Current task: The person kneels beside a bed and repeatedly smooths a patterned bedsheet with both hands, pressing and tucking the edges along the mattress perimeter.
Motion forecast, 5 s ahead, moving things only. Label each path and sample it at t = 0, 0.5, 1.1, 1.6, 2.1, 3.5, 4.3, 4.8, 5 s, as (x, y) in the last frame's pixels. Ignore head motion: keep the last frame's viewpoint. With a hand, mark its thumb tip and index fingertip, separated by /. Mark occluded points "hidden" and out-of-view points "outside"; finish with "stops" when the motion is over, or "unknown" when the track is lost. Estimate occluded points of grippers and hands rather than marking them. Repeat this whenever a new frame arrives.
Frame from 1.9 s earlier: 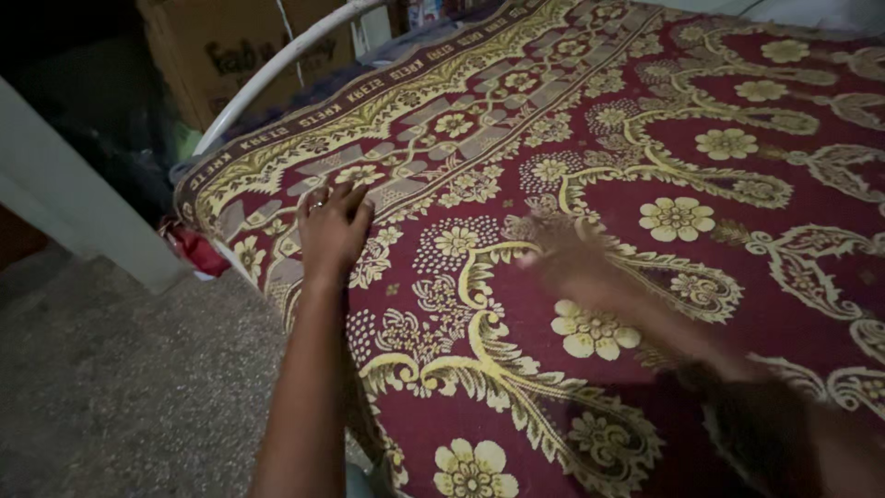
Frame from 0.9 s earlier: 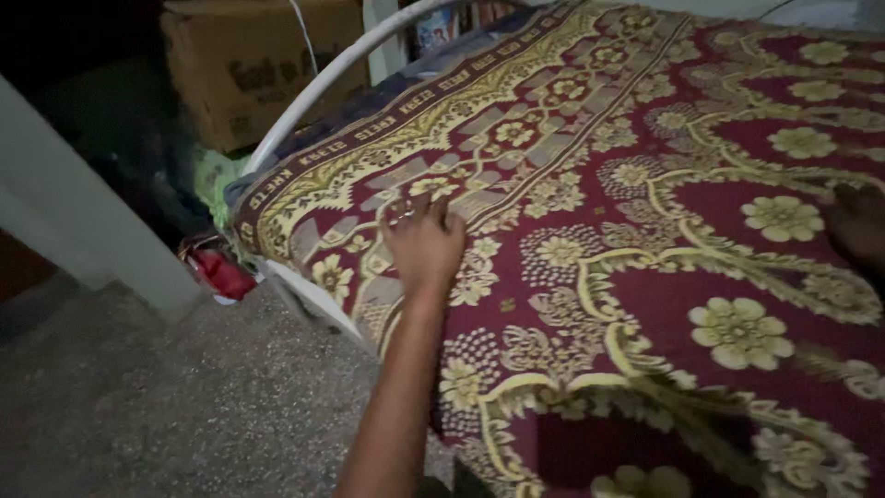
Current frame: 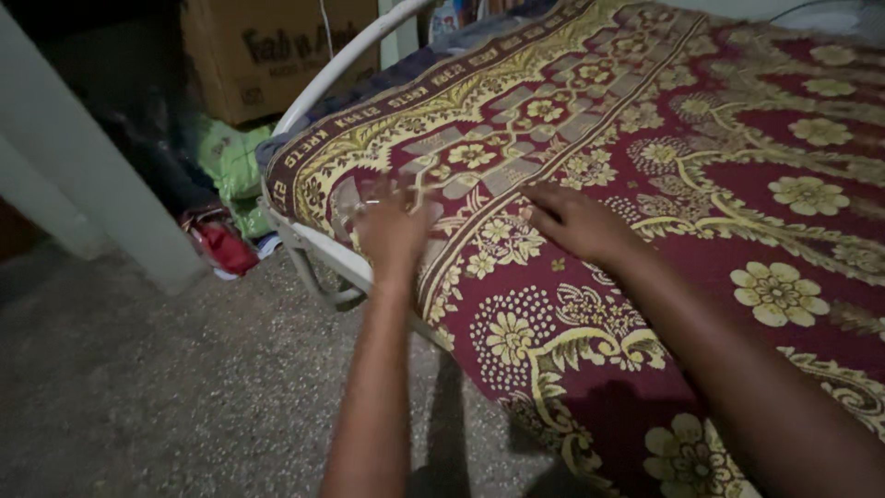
maroon and gold floral bedsheet: (643, 214) (642, 208) (648, 207) (663, 240) (665, 272) (682, 278) (700, 276) (714, 285) (710, 285)
left hand: (436, 200)/(406, 170) (345, 218)/(337, 221) (355, 217)/(326, 204) (521, 225)/(518, 197) (490, 262)/(502, 246) (555, 371)/(609, 394) (533, 365)/(586, 391) (552, 400)/(608, 401) (536, 386)/(602, 403)
right hand: (526, 214)/(525, 185) (525, 217)/(524, 190) (523, 227)/(522, 211) (533, 283)/(533, 256) (696, 425)/(651, 374) outside/(673, 437) outside/(670, 452) outside/(667, 466) outside/(852, 410)

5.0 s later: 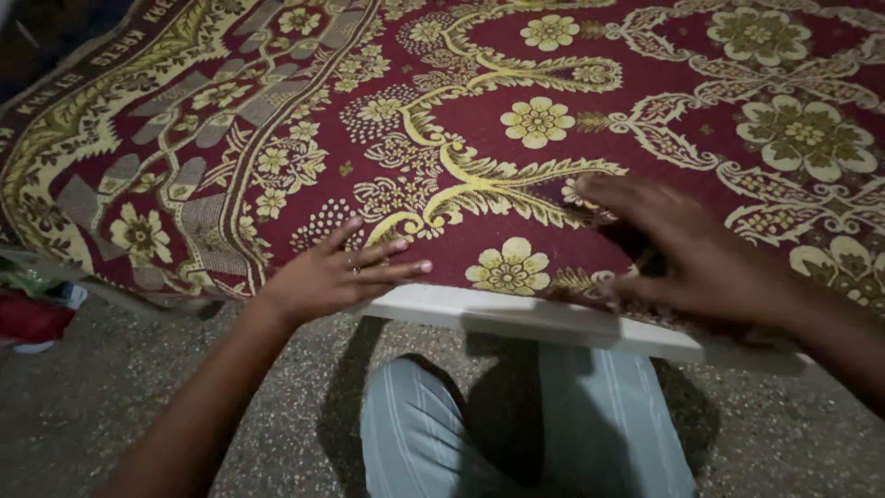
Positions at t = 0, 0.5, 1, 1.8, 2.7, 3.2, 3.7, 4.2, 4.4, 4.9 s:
maroon and gold floral bedsheet: (463, 145) (476, 149) (485, 149) (642, 120) (725, 113) (784, 115) (812, 118) outside (876, 112) (869, 116)
left hand: (374, 301)/(427, 287) (449, 265)/(514, 261) (482, 293)/(505, 258) (869, 284)/outside (883, 310)/outside outside outside outside outside outside
right hand: (602, 294)/(580, 202) (648, 306)/(594, 258) (604, 324)/(589, 248) outside outside outside outside outside outside outside

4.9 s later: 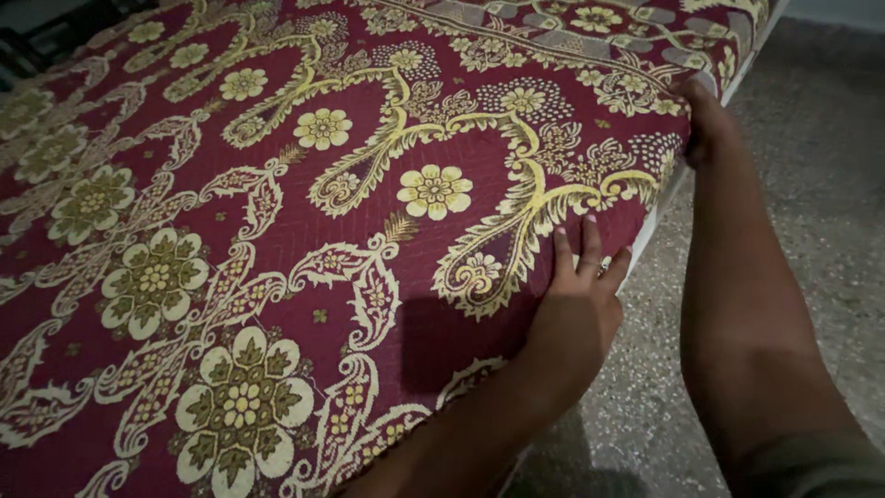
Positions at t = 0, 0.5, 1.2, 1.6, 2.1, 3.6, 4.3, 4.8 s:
maroon and gold floral bedsheet: (339, 221) (355, 204) (350, 210) (320, 230) (255, 284) outside outside outside
left hand: (603, 322)/(598, 302) (602, 301)/(607, 270) (617, 288)/(620, 249) (580, 335)/(578, 301) (517, 431)/(510, 387) outside outside unknown
right hand: (674, 91)/(661, 93) (683, 84)/(668, 86) (652, 146)/(633, 148) (629, 150)/(648, 147) (581, 213)/(639, 228) outside outside outside

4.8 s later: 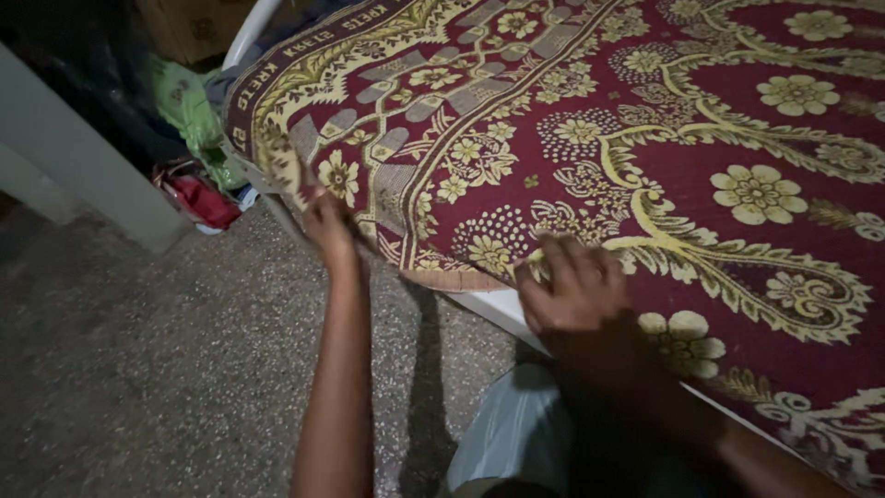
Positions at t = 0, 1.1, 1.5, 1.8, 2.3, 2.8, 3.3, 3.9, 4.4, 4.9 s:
maroon and gold floral bedsheet: (622, 173) (609, 166) (596, 162) (599, 166) (556, 138) (569, 146) (572, 149) (574, 153) (581, 162) (569, 152)
left hand: (324, 191)/(329, 192) (345, 193)/(336, 197) (401, 229)/(375, 149) (395, 224)/(388, 159) (404, 194)/(401, 114) (353, 193)/(374, 139) (341, 182)/(371, 142) (363, 199)/(348, 133) (441, 218)/(449, 179) (343, 202)/(306, 120)
right hand: (522, 295)/(515, 261) (473, 291)/(470, 283) (497, 268)/(491, 204) (515, 291)/(448, 271) (535, 260)/(476, 230) (515, 272)/(465, 245) (485, 272)/(460, 245) (528, 195)/(510, 155) (542, 303)/(478, 243) (540, 278)/(494, 246)

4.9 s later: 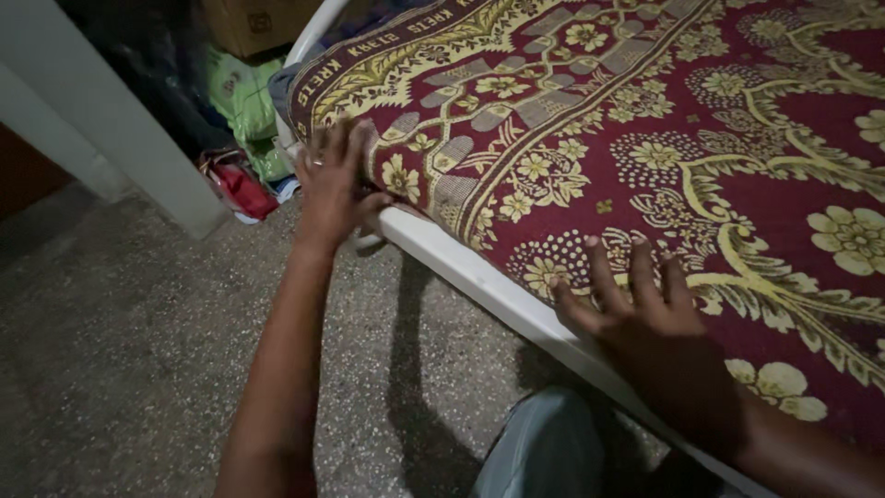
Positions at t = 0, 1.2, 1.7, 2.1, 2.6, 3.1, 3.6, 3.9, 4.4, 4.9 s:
maroon and gold floral bedsheet: (650, 180) (655, 191) (674, 189) (685, 189) (690, 187) (707, 186) (732, 185) (742, 190) (761, 193) (788, 194)
left hand: (395, 209)/(368, 124) (361, 157)/(380, 155) (344, 136)/(375, 130) (315, 139)/(271, 147) (529, 130)/(516, 101) (507, 129)/(498, 101) (512, 135)/(503, 105) (512, 135)/(499, 99) (511, 133)/(488, 106) (505, 134)/(488, 102)
right hand: (607, 313)/(560, 273) (584, 318)/(557, 274) (584, 311)/(568, 279) (589, 321)/(567, 282) (602, 374)/(572, 316) (585, 245)/(571, 200) (584, 253)/(548, 220) (579, 260)/(548, 226) (584, 263)/(550, 228) (592, 267)/(560, 230)

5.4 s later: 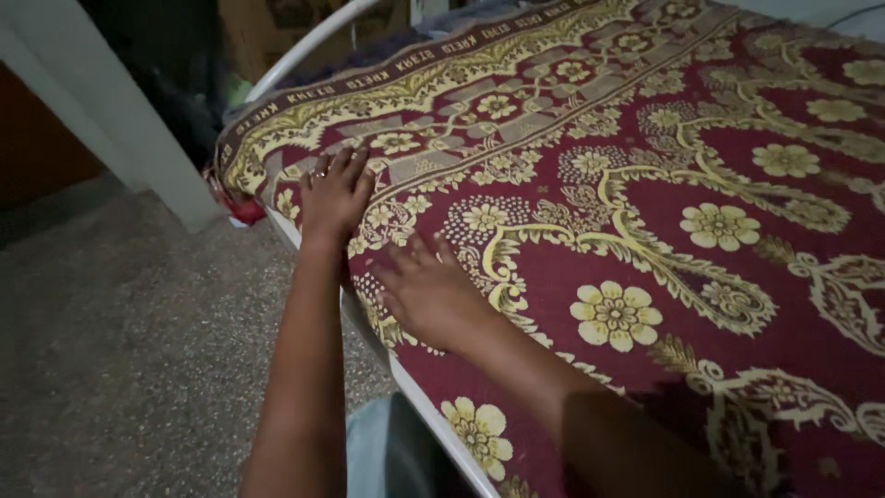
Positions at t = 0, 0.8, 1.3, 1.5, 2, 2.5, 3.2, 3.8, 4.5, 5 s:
maroon and gold floral bedsheet: (588, 242) (549, 219) (490, 191) (473, 182) (434, 181) (460, 183) (447, 176) (437, 174) (437, 172) (420, 173)
left hand: (371, 174)/(363, 148) (368, 165)/(360, 139) (363, 134)/(361, 115) (330, 119)/(322, 100) (263, 115)/(265, 101) (247, 176)/(245, 181) (209, 173)/(205, 164) (214, 130)/(256, 134) (228, 119)/(259, 115) (220, 125)/(255, 119)
right hand: (382, 293)/(376, 261) (380, 300)/(380, 263) (409, 318)/(404, 270) (425, 301)/(415, 264) (409, 285)/(399, 251) (272, 223)/(265, 182) (277, 215)/(266, 183) (285, 224)/(264, 202) (298, 227)/(298, 214) (286, 224)/(283, 202)

